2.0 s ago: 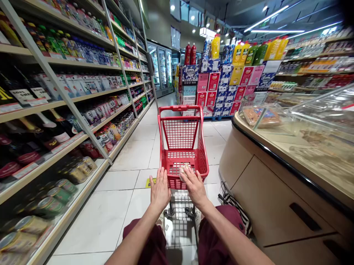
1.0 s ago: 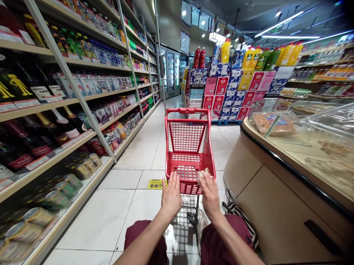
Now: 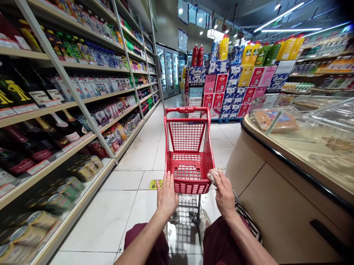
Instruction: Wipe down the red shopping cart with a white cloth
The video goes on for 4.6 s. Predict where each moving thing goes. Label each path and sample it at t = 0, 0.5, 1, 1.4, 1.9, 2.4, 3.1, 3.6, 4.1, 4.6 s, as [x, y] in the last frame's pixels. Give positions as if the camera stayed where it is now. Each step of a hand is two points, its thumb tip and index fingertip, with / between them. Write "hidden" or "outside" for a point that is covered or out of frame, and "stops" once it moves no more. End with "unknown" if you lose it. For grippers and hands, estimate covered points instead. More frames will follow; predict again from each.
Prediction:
red shopping cart: [188, 157] [188, 157] [188, 156] [188, 157] [189, 157] [189, 156] [189, 156] [189, 156] [188, 156] [181, 153]
white cloth: [213, 175] [198, 175] [186, 175] [182, 175] [204, 174] [204, 175] [208, 174] [186, 175] [203, 173] [212, 169]
left hand: [175, 194]/[174, 175] [175, 194]/[174, 175] [174, 193]/[173, 175] [174, 193]/[174, 174] [172, 192]/[171, 174] [174, 192]/[173, 174] [173, 191]/[172, 173] [174, 192]/[173, 173] [173, 183]/[173, 174] [203, 203]/[202, 182]
right hand: [214, 186]/[208, 175] [204, 187]/[198, 177] [195, 188]/[188, 178] [192, 186]/[186, 177] [201, 183]/[197, 173] [205, 186]/[200, 175] [206, 185]/[201, 174] [195, 184]/[188, 174] [206, 183]/[203, 173] [217, 181]/[210, 167]

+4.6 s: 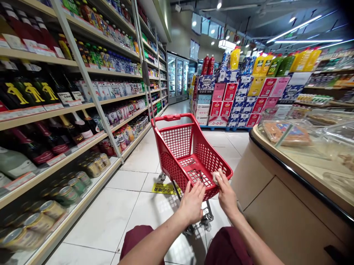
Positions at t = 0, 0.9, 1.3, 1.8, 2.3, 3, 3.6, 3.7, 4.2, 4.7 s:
red shopping cart: [187, 158] [176, 163] [174, 165] [176, 166] [174, 168] [171, 166] [169, 169] [168, 169] [168, 168] [171, 166]
white cloth: [217, 177] [203, 175] [199, 174] [215, 172] [200, 173] [176, 168] [157, 167] [151, 167] [169, 169] [204, 172]
left hand: [206, 211]/[207, 188] [181, 186]/[182, 168] [180, 188]/[182, 171] [173, 184]/[174, 168] [164, 183]/[164, 167] [157, 184]/[158, 167] [141, 178]/[144, 163] [139, 179]/[144, 163] [133, 179]/[141, 161] [157, 182]/[162, 166]
right hand: [222, 189]/[215, 175] [213, 187]/[205, 172] [210, 187]/[202, 173] [214, 185]/[207, 169] [207, 187]/[199, 170] [186, 181]/[177, 169] [164, 173]/[158, 162] [161, 173]/[153, 163] [173, 175]/[165, 165] [202, 180]/[196, 168]

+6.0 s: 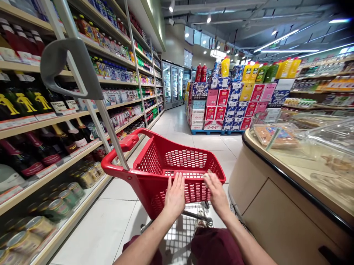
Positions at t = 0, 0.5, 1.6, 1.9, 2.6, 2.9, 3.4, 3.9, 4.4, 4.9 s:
white cloth: [207, 178] [221, 179] [212, 175] [207, 176] [151, 184] [170, 188] [158, 184] [150, 173] [168, 181] [175, 181]
left hand: [183, 195]/[184, 178] [184, 197]/[187, 179] [175, 192]/[176, 176] [172, 193]/[174, 177] [155, 182]/[154, 171] [168, 183]/[168, 175] [157, 186]/[158, 172] [145, 180]/[153, 168] [160, 181]/[166, 173] [163, 181]/[169, 172]
right hand: [215, 189]/[207, 177] [218, 186]/[213, 173] [212, 185]/[206, 171] [206, 184]/[200, 171] [197, 189]/[195, 177] [193, 189]/[189, 181] [192, 192]/[187, 182] [193, 193]/[188, 182] [193, 192]/[188, 182] [201, 192]/[196, 183]

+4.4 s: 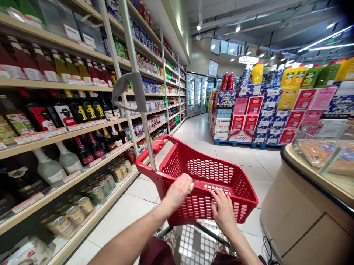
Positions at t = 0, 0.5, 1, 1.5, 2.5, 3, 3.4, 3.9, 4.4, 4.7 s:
red shopping cart: [195, 181] [194, 180] [193, 180] [194, 181] [192, 187] [190, 185] [193, 189] [193, 183] stops
white cloth: [190, 186] [196, 188] [187, 180] [191, 198] [145, 128] [148, 163] [152, 196] [164, 209] [173, 206] [165, 206]
left hand: [182, 185]/[189, 178] [185, 185]/[192, 178] [183, 182]/[189, 175] [188, 197]/[196, 191] [139, 182]/[145, 167] [138, 183]/[146, 167] [139, 183]/[146, 166] [162, 212]/[165, 204] [160, 213]/[158, 203] [160, 205]/[163, 202]
right hand: [216, 203]/[210, 192] [225, 206]/[219, 194] [235, 208]/[231, 196] [190, 209]/[193, 193] [154, 142]/[138, 136] [151, 170]/[143, 167] [153, 202]/[148, 201] [168, 198]/[170, 188] [180, 196]/[183, 190] [179, 214]/[176, 211]

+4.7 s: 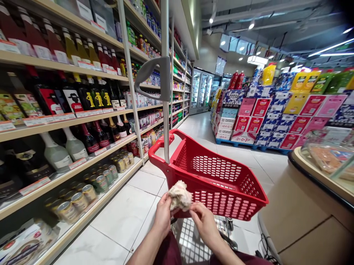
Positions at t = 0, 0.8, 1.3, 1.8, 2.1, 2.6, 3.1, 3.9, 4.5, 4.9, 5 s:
white cloth: [180, 197] [162, 180] [170, 173] [195, 179] [193, 191] [211, 207] [223, 189] [258, 199] [258, 205] [265, 180] [255, 169]
left hand: [175, 196]/[176, 193] [155, 183]/[159, 183] [162, 196]/[162, 194] [182, 204]/[182, 200] [192, 191]/[190, 186] [211, 196]/[215, 200] [208, 209]/[208, 205] [244, 213]/[246, 208] [254, 203]/[254, 202] [246, 198]/[247, 194] [231, 191]/[231, 186]
right hand: [195, 205]/[191, 202] [168, 183]/[159, 177] [173, 188]/[166, 184] [197, 191]/[188, 184] [203, 193]/[196, 185] [213, 209]/[210, 195] [224, 199]/[218, 192] [261, 211]/[253, 206] [263, 211]/[258, 201] [265, 192]/[260, 179] [259, 183]/[254, 174]

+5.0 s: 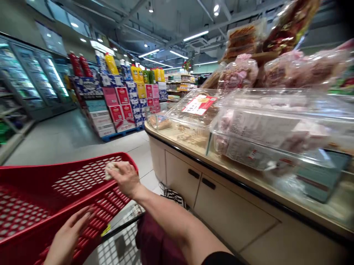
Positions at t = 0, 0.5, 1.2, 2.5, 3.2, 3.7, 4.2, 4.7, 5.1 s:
red shopping cart: [58, 208] [58, 208] [58, 208] [35, 241] outside [32, 238] [50, 223] [52, 223] [58, 222]
white cloth: [111, 170] [96, 215] outside hidden hidden outside [85, 206] [121, 185] [136, 176]
left hand: [96, 213]/[95, 208] [69, 251]/[70, 244] outside unknown
right hand: [118, 180]/[112, 175] [95, 224]/[88, 226] outside unknown

